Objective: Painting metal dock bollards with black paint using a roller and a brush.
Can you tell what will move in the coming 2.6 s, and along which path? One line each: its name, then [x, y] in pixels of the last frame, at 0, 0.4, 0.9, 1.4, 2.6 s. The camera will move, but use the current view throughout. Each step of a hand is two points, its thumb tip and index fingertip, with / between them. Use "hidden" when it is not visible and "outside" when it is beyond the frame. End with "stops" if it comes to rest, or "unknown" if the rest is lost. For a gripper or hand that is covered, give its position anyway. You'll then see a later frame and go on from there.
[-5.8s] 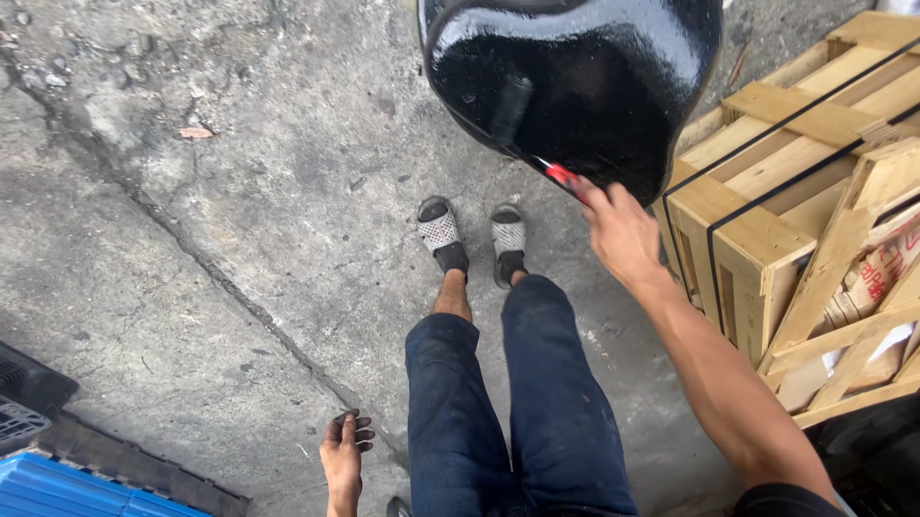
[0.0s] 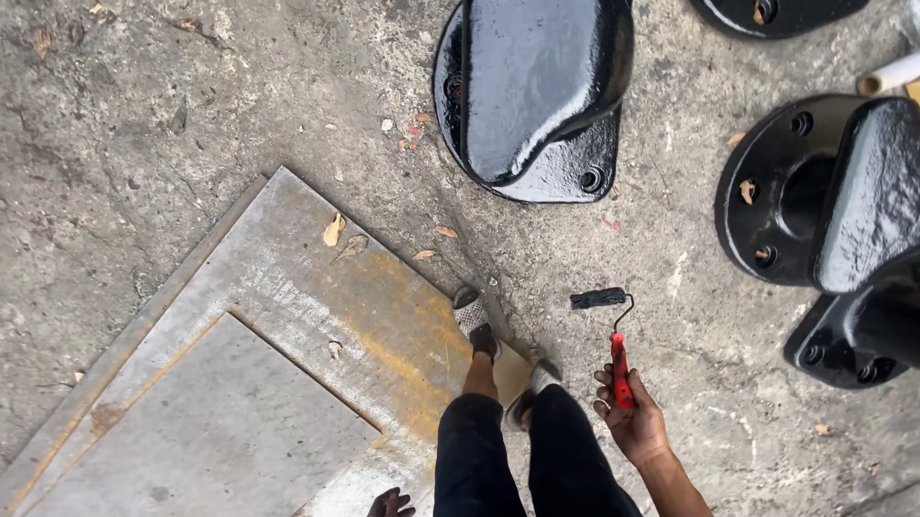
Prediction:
small paint roller with red handle: [615, 339] [699, 459] outside outside outside
left hand: [394, 485]/[396, 483] [387, 453]/[390, 447] [453, 493]/[450, 484] [615, 444]/[605, 430] outside
right hand: [635, 371]/[608, 367] [697, 512]/[670, 484] outside outside outside

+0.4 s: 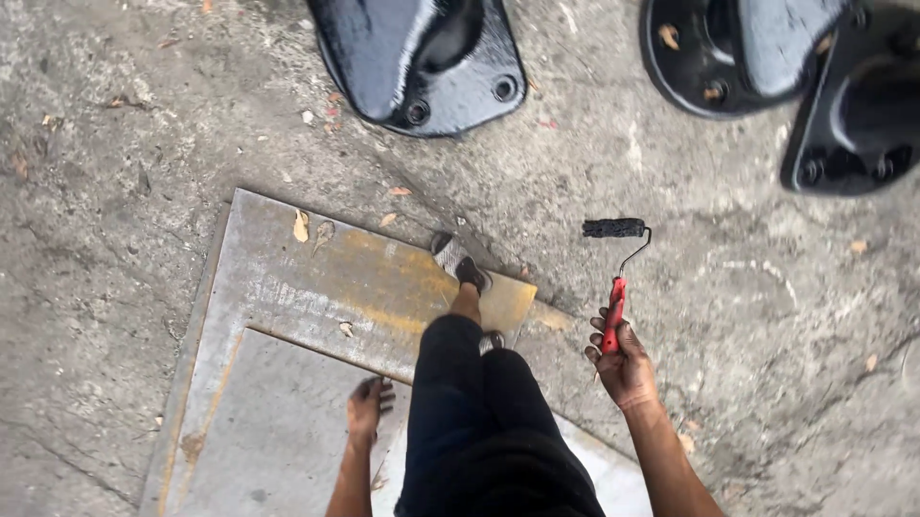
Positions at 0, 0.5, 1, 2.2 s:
small paint roller with red handle: [618, 281] outside outside outside
left hand: [377, 383]/[382, 380] [436, 394]/[436, 390] [559, 304]/[551, 298] outside
right hand: [627, 326]/[604, 314] outside outside outside

